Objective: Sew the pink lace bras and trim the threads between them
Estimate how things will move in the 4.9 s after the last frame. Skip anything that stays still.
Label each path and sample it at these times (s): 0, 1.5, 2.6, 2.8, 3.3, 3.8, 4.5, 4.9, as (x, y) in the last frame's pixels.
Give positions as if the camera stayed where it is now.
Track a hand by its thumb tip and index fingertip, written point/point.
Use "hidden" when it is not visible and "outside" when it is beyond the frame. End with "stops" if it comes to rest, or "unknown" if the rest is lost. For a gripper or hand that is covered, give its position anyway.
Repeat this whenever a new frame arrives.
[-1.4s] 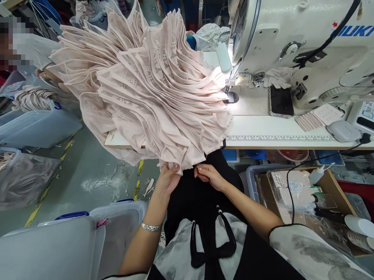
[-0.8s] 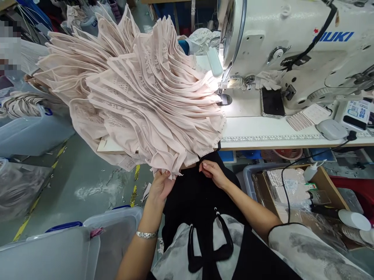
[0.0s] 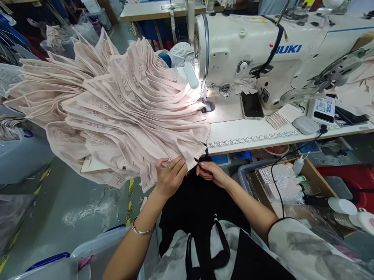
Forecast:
black thread snips: (198, 162) (215, 139) (203, 156) (203, 156) (213, 141) (211, 132) (215, 126) (207, 127)
left hand: (182, 165)/(187, 167) (200, 145)/(205, 134) (193, 154)/(187, 159) (192, 154)/(186, 159) (194, 154)/(193, 151) (201, 146)/(197, 150) (198, 138)/(196, 143) (201, 135)/(198, 137)
right hand: (200, 163)/(198, 174) (216, 141)/(219, 140) (206, 157)/(209, 158) (205, 156)/(208, 158) (216, 144)/(218, 144) (214, 135)/(216, 135) (216, 129)/(218, 127) (211, 128)/(212, 129)

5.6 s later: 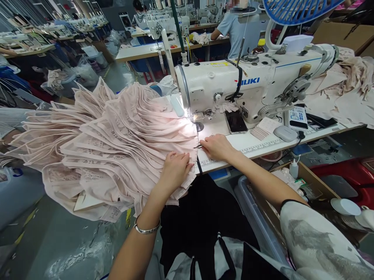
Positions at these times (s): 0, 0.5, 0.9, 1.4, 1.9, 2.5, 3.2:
black thread snips: (199, 146) (201, 143) (198, 148) (199, 145) (198, 139) (196, 142) (197, 134)
left hand: (191, 162)/(191, 159) (191, 159)/(189, 164) (191, 156)/(193, 157) (190, 153)/(189, 154) (191, 152)/(188, 156) (191, 160)/(187, 159) (184, 150)/(185, 149)
right hand: (203, 147)/(204, 145) (204, 145)/(206, 143) (203, 149)/(205, 149) (203, 147)/(205, 146) (203, 140)/(204, 140) (200, 143)/(202, 141) (200, 135)/(201, 135)

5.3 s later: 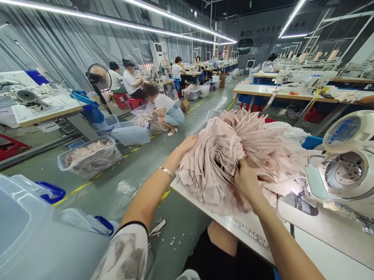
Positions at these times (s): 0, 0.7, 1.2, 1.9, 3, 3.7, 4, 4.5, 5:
bundle of pink lace bras: (237, 156) (234, 155) (229, 165) (230, 166) (230, 170) (230, 172) (231, 172) (232, 168) (229, 170)
black thread snips: (238, 165) (252, 209) (243, 266) (237, 245) (203, 182) (182, 168) (184, 168) (182, 177) (171, 174)
left hand: (199, 138)/(199, 138) (187, 193)/(189, 189) (177, 195)/(180, 190) (180, 184)/(176, 182) (187, 189)/(191, 191) (169, 175)/(168, 164) (173, 183)/(171, 172) (170, 170)/(169, 172) (168, 168)/(169, 166)
right hand: (238, 169)/(234, 165) (260, 215)/(245, 199) (263, 278)/(245, 274) (253, 246)/(242, 249) (198, 183)/(200, 184) (178, 168)/(185, 166) (182, 168)/(188, 166) (181, 178)/(184, 175) (172, 176)/(175, 172)

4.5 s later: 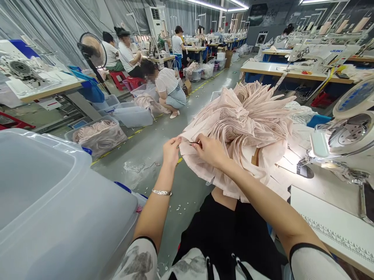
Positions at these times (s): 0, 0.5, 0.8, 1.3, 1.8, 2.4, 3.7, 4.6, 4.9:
bundle of pink lace bras: (241, 136) (240, 136) (241, 136) (239, 135) (238, 134) (236, 133) (236, 133) (235, 130) (237, 130)
black thread snips: (195, 143) (184, 141) (183, 139) (193, 151) (185, 153) (195, 160) (195, 167) (212, 174) (207, 182)
left hand: (182, 138)/(181, 140) (182, 134)/(182, 133) (183, 134)/(183, 133) (185, 151)/(181, 151) (184, 144)/(183, 146) (189, 157)/(187, 157) (190, 162)/(188, 164) (206, 176)/(204, 176) (201, 173)/(198, 172)
right hand: (194, 143)/(196, 142) (185, 142)/(187, 140) (186, 141)/(187, 140) (191, 152)/(194, 149) (187, 154)/(189, 152) (196, 161)/(198, 158) (195, 167)/(199, 166) (213, 177)/(216, 174) (210, 184)/(212, 180)

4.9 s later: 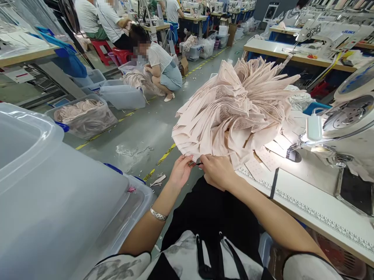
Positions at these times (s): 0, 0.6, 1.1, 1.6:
black thread snips: (198, 163) (216, 168) (243, 179) (233, 172)
left hand: (193, 154)/(190, 154) (206, 162)/(202, 162) (226, 170)/(222, 169) (221, 169)/(216, 168)
right hand: (201, 165)/(204, 162) (219, 172)/(221, 170) (247, 181)/(245, 182) (239, 176)/(238, 178)

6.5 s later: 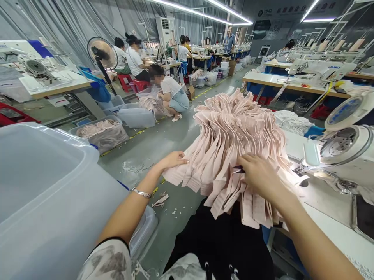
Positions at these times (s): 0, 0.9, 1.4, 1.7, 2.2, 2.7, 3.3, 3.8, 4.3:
black thread snips: (240, 170) (185, 169) (186, 174) (191, 181) (191, 178) (183, 176) (193, 183) (193, 176) (192, 181)
right hand: (247, 171)/(234, 170) (184, 170)/(188, 167) (186, 176)/(189, 172) (191, 183)/(193, 179) (192, 178)/(194, 178) (185, 177)/(187, 175) (192, 185)/(195, 182) (193, 177)/(196, 176) (192, 183)/(195, 181)

